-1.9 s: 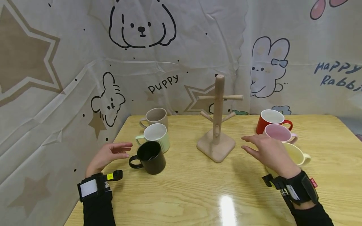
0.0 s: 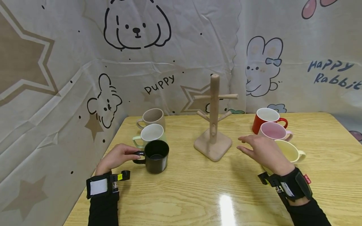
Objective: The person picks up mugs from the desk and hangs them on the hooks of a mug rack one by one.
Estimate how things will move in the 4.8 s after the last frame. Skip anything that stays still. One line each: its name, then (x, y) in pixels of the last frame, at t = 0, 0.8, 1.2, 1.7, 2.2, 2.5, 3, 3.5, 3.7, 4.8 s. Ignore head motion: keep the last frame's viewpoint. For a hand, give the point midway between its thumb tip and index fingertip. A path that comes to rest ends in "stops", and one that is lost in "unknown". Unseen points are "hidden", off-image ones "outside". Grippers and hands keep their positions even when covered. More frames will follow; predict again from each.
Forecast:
black mug: (156, 156) (164, 154) (164, 151) (169, 152) (181, 155) (190, 156) (200, 160) (213, 160) (219, 160) (230, 164)
left hand: (140, 154) (144, 150) (145, 147) (148, 148) (159, 150) (166, 151) (175, 153) (186, 152) (191, 152) (201, 155)

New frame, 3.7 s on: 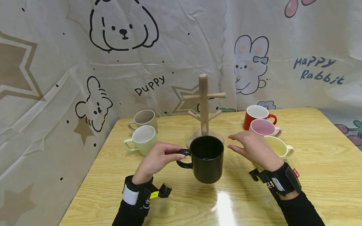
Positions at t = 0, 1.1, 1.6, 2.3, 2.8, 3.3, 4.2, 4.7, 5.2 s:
black mug: (206, 159) (217, 163) (217, 164) (216, 164) (215, 163) (214, 164) (217, 160) (228, 150) (222, 145)
left hand: (182, 152) (192, 155) (192, 156) (190, 156) (190, 155) (189, 157) (182, 147) (166, 139) (164, 139)
right hand: (223, 142) (224, 141) (224, 139) (225, 132) (209, 145) (203, 150) (208, 146) (220, 137) (218, 132)

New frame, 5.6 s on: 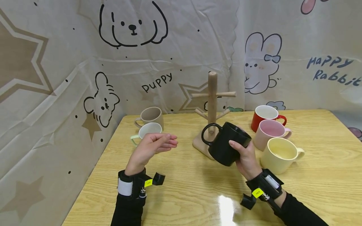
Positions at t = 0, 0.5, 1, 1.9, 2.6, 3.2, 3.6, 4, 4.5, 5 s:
black mug: (228, 144) (228, 143) (227, 143) (227, 145) (226, 143) (225, 142) (224, 141) (223, 140) (221, 141) (220, 141)

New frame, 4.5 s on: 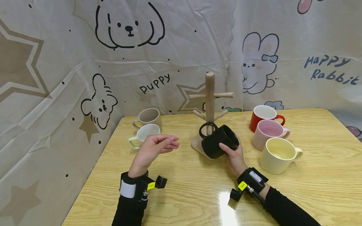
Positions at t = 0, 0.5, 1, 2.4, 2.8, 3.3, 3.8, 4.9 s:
black mug: (219, 141) (219, 141) (219, 142) (219, 142) (217, 142) (215, 143) (211, 144) (211, 144)
right hand: (219, 136) (219, 137) (219, 139) (218, 140) (218, 139) (219, 137) (226, 133) (267, 115)

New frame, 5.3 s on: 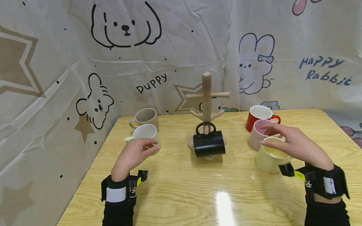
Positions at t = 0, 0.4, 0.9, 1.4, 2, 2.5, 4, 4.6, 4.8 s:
right hand: (254, 134) (251, 136) (250, 138) (249, 138) (249, 141) (249, 142) (247, 142) (243, 140) (240, 139)

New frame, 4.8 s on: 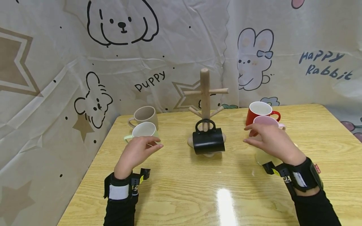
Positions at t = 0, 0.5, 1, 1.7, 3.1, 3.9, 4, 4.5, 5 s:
black mug: (208, 141) (208, 141) (208, 141) (208, 141) (198, 134) (189, 127) stops
right hand: (239, 136) (235, 124) (217, 78) (196, 78) (202, 76) (198, 78) (198, 78) (198, 79) (197, 76)

